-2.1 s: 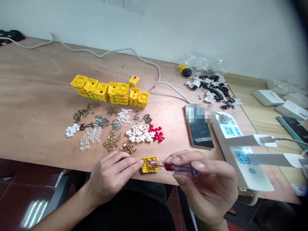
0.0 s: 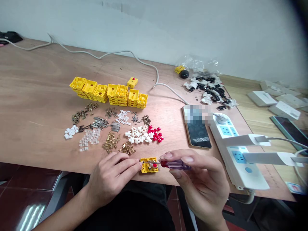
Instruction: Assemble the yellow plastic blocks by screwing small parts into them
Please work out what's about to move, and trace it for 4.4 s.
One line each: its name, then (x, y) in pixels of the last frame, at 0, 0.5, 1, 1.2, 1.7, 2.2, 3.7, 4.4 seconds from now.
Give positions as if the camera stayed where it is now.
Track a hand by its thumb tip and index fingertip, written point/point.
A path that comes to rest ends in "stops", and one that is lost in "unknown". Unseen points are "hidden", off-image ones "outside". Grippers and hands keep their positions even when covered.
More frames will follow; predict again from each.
screwdriver with purple and red handle: (170, 164) (169, 167) (164, 173) (164, 175) (160, 171) (164, 171) (158, 168) (163, 167)
left hand: (138, 169)/(143, 164) (139, 170)/(146, 165) (143, 169)/(146, 166) (145, 168)/(146, 166) (149, 167)/(144, 165) (150, 169)/(145, 164) (144, 167)/(143, 166) (145, 168)/(144, 165)
right hand: (172, 168)/(187, 162) (171, 171)/(184, 166) (162, 176)/(180, 178) (158, 179)/(175, 180) (161, 174)/(171, 177) (160, 171)/(178, 183) (162, 170)/(165, 173) (160, 170)/(176, 169)

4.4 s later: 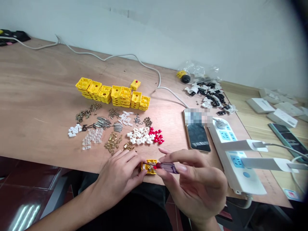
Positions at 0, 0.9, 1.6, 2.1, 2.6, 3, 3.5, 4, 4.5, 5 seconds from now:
screwdriver with purple and red handle: (164, 166) (164, 167) (160, 163) (156, 165) (157, 175) (160, 178) (165, 181) (161, 185) (166, 175) (116, 102)
left hand: (146, 168)/(145, 166) (145, 172)/(144, 165) (147, 173)/(143, 165) (152, 176)/(146, 172) (152, 175)/(145, 173) (152, 177)/(146, 174) (153, 175)/(145, 173) (151, 174)/(145, 175) (151, 175)/(144, 173) (148, 172)/(142, 171)
right hand: (161, 170)/(177, 168) (163, 172)/(180, 170) (159, 168)/(172, 165) (161, 173)/(170, 166) (156, 186)/(169, 188) (163, 182)/(171, 187) (162, 187)/(174, 186) (162, 187)/(169, 193) (172, 177)/(183, 177) (116, 107)/(120, 98)

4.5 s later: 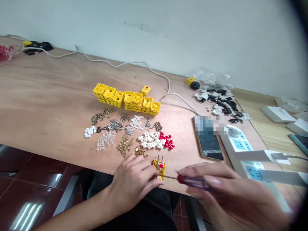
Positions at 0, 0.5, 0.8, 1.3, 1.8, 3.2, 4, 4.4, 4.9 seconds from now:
screwdriver with purple and red handle: (187, 180) (136, 107) (135, 108) (137, 110) (183, 148) (201, 182) (193, 188) (193, 188) (193, 191)
left hand: (163, 180)/(156, 177) (160, 177)/(155, 176) (160, 177)/(155, 176) (159, 175)/(156, 171) (145, 160)/(140, 149) (156, 176)/(161, 173) (158, 176)/(162, 174) (161, 176)/(164, 174) (160, 176)/(163, 175)
right hand: (191, 183)/(207, 182) (135, 112)/(140, 104) (134, 112)/(137, 106) (136, 114)/(139, 106) (190, 151)/(220, 138) (202, 185)/(224, 183) (193, 195)/(211, 193) (186, 192)/(212, 188) (193, 195)/(217, 199)

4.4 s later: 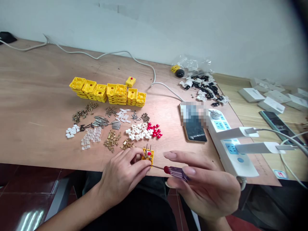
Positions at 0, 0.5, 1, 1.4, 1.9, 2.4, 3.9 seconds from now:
screwdriver with purple and red handle: (172, 171) (172, 174) (169, 174) (170, 175) (171, 172) (172, 171) (186, 142)
right hand: (168, 176)/(187, 169) (174, 177)/(189, 178) (167, 174)/(181, 180) (165, 177)/(184, 186) (171, 172)/(186, 175) (170, 171)/(182, 174) (183, 141)/(180, 130)

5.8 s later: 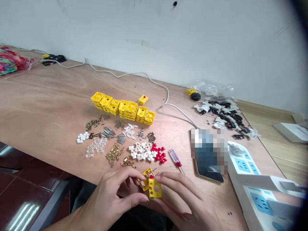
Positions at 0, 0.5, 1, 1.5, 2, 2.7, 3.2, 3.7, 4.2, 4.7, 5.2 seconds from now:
screwdriver with purple and red handle: (176, 160) (176, 160) (176, 160) (176, 160) (176, 160) (185, 145) (155, 125) (155, 126) (170, 179) (163, 198) (191, 201)
yellow plug body with red button: (146, 180) (150, 183) (149, 184) stops
yellow plastic cover with holes: (155, 189) (155, 185) (153, 184) (153, 185) (153, 186) (152, 185) stops
left hand: (149, 199)/(144, 183) (146, 190)/(152, 187) (146, 193)/(153, 187) (144, 193)/(153, 190) (146, 195)/(153, 191) (146, 196)/(157, 188) (145, 196)/(156, 190) (144, 196)/(154, 190) (142, 192)/(143, 178) (137, 185)/(138, 190) (148, 203)/(150, 190)
right hand: (158, 194)/(154, 180) (158, 188)/(153, 179) (157, 186)/(148, 178) (159, 185)/(149, 181) (160, 183)/(152, 185) (183, 148)/(174, 134) (155, 131)/(155, 116) (155, 132)/(153, 117) (170, 181)/(180, 165) (164, 202)/(169, 199) (191, 203)/(212, 201)

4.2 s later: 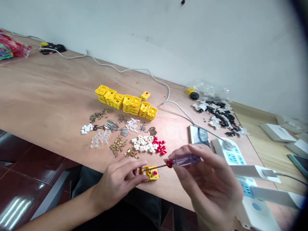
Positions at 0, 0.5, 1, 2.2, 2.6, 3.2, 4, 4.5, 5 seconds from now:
screwdriver with purple and red handle: (177, 162) (169, 179) (192, 182) (173, 170) (176, 172) (176, 172) (176, 173) (180, 170) (179, 169)
left hand: (147, 176)/(148, 165) (143, 171)/(143, 176) (152, 186)/(153, 176) (150, 180)/(156, 175) stops
right hand: (176, 165)/(189, 148) (169, 183)/(179, 174) (192, 184)/(213, 176) (176, 171)/(183, 170) (177, 169)/(186, 170) unknown

